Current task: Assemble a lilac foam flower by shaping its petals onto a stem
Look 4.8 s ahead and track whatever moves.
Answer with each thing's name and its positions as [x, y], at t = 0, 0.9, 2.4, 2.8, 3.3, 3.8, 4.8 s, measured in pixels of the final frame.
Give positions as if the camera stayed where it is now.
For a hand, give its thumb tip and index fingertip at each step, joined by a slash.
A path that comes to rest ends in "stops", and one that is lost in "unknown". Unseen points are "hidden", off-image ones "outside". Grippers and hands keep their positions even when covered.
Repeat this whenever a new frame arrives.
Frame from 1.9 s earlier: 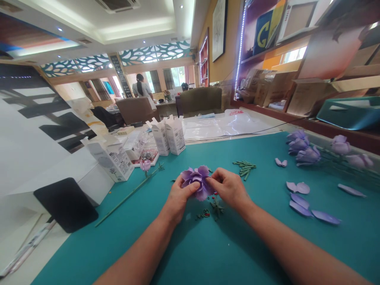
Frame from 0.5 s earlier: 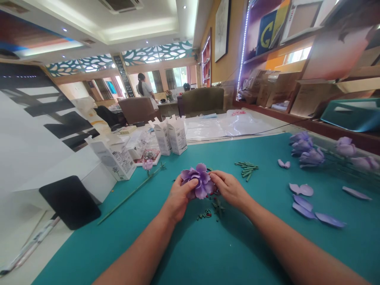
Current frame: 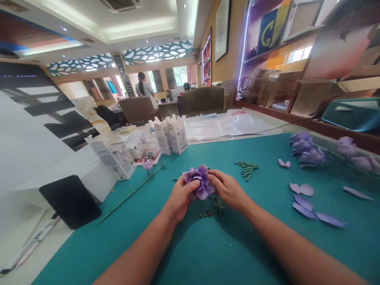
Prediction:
lilac flower head: [199, 182] [198, 183] [201, 187] [201, 186] [199, 184] [197, 182] [210, 173]
left hand: [202, 181]/[198, 174] [203, 183]/[198, 175] [208, 189]/[205, 178] [206, 187]/[204, 178] [192, 175]/[202, 176] [193, 179]/[199, 175] [192, 173]/[198, 172]
right hand: [209, 176]/[203, 175] [207, 180]/[201, 175] [213, 171]/[208, 173] [209, 176]/[204, 177] [208, 175]/[203, 174] [202, 188]/[199, 169] [208, 175]/[209, 165]

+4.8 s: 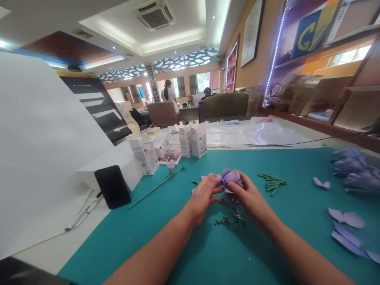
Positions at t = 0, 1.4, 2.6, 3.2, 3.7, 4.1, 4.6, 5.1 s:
lilac flower head: [232, 180] [237, 179] [235, 180] [235, 180] [236, 181] [235, 180] [235, 178] [216, 130]
green stem with pink bud: [158, 186] [193, 169] [225, 191] [226, 191] [225, 191] [225, 191] [225, 189] [203, 192]
left hand: [215, 177]/[219, 177] [186, 174]/[186, 176] [216, 194]/[208, 197] [216, 194]/[208, 198] [216, 195]/[208, 198] [215, 194]/[208, 198] [215, 190]/[208, 196] [208, 156]/[211, 164]
right hand: [229, 181]/[231, 171] [239, 174]/[234, 176] [235, 176]/[231, 175] [235, 177]/[230, 174] [234, 178]/[229, 175] [234, 178]/[229, 176] [236, 175]/[232, 168] [228, 184]/[224, 189]

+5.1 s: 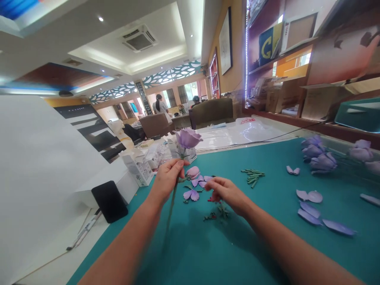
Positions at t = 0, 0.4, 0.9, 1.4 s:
lilac flower head: [188, 139] [180, 141] [193, 138] [193, 141]
green stem with pink bud: [175, 190] [195, 199] [201, 190] [201, 193]
black smartphone: [110, 201] [110, 201] [101, 205] [109, 202]
left hand: [184, 161]/[189, 167] [187, 162]/[191, 165] [135, 189]/[117, 182] [125, 202]/[94, 203]
right hand: [206, 182]/[205, 188] [193, 211]/[194, 215] [197, 199]/[202, 208] [195, 199]/[201, 209]

